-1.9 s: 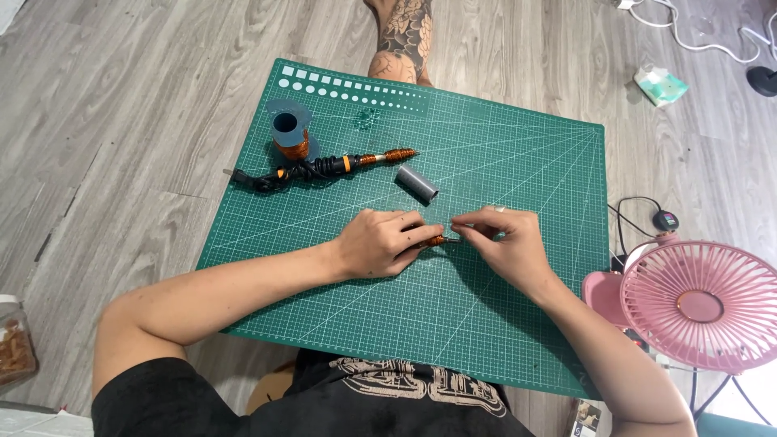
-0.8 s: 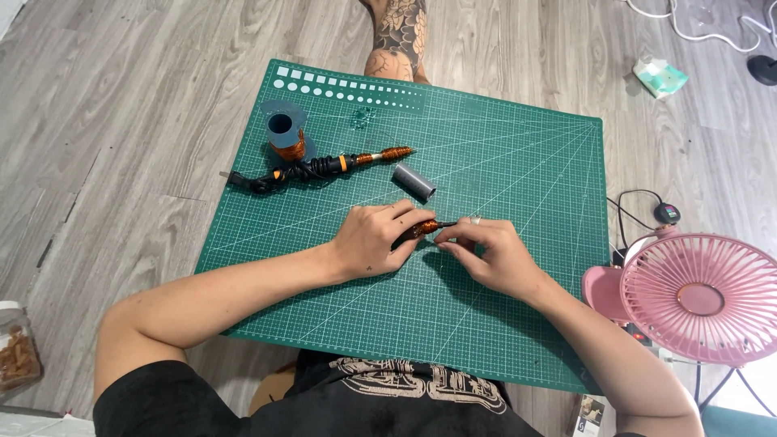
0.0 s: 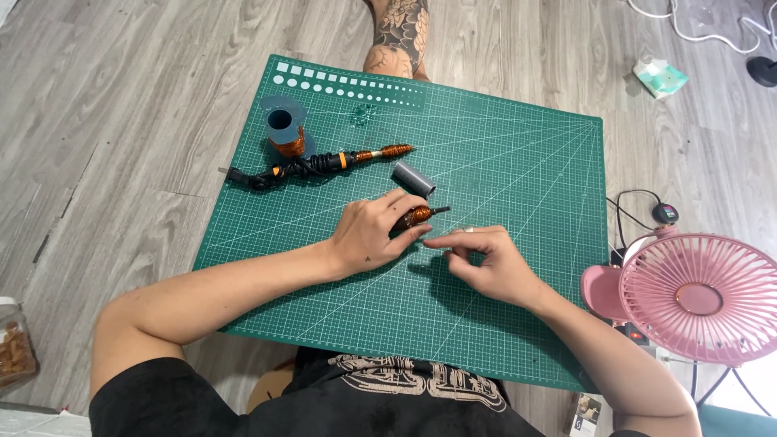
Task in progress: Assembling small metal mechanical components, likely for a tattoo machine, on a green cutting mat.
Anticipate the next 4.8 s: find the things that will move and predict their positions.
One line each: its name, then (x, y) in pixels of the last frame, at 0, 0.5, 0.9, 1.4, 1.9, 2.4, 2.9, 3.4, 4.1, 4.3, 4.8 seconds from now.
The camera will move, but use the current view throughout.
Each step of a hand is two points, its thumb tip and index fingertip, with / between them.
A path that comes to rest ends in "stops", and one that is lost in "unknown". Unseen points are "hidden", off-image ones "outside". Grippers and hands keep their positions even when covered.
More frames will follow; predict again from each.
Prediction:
motor armature with copper windings: (402, 222) (399, 230) (397, 231) (398, 243) (399, 230) (405, 225) (400, 227) (400, 233) (404, 258) (404, 256) (399, 234)
left hand: (429, 226)/(426, 205) (426, 229)/(414, 227) (424, 229)/(409, 231) (426, 243)/(419, 246) (420, 241)/(436, 226) (428, 228)/(432, 207) (426, 226)/(425, 215) (432, 235)/(427, 230) (429, 273)/(426, 256) (423, 266)/(431, 245) (429, 239)/(429, 222)
right hand: (447, 254)/(431, 249) (457, 240)/(450, 235) (453, 234)/(450, 229) (451, 235)/(443, 227) (448, 238)/(438, 232) (442, 243)/(433, 238) (446, 241)/(443, 234) (450, 236)/(453, 225) (436, 249)/(440, 245) (440, 248)/(441, 242) (435, 251)/(433, 242)

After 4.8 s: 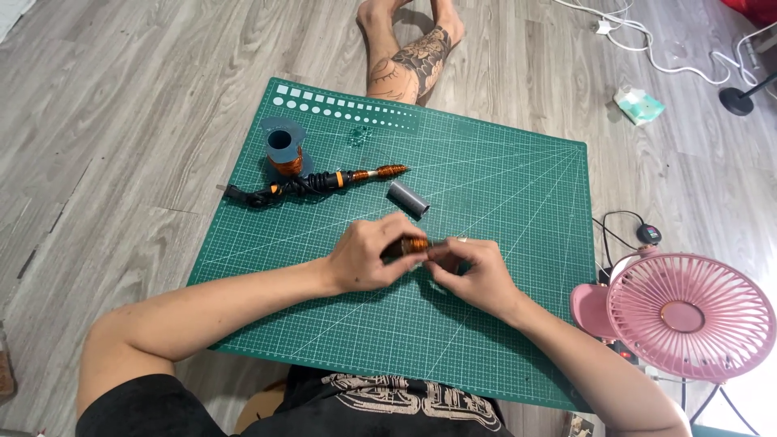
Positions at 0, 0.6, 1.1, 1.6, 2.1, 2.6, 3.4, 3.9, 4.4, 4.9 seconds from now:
motor armature with copper windings: (395, 249) (394, 242) (401, 255) (421, 281) (422, 287) (424, 292) (424, 292) (425, 307) (423, 291) (426, 305)
left hand: (423, 254)/(423, 238) (424, 246)/(425, 230) (415, 260)/(432, 245) (435, 299)/(445, 290) (433, 332)/(433, 333) (427, 337)/(427, 334) (429, 337)/(429, 335) (420, 337)/(419, 350) (427, 320)/(429, 338) (421, 342)/(427, 345)
right hand: (429, 265)/(427, 257) (426, 273)/(427, 270) (433, 263)/(438, 270) (437, 253)/(445, 257) (431, 260)/(435, 259) (441, 247)/(438, 252) (469, 272)/(471, 275) (441, 269)/(451, 268) (496, 228)/(474, 246) (443, 265)/(439, 271)

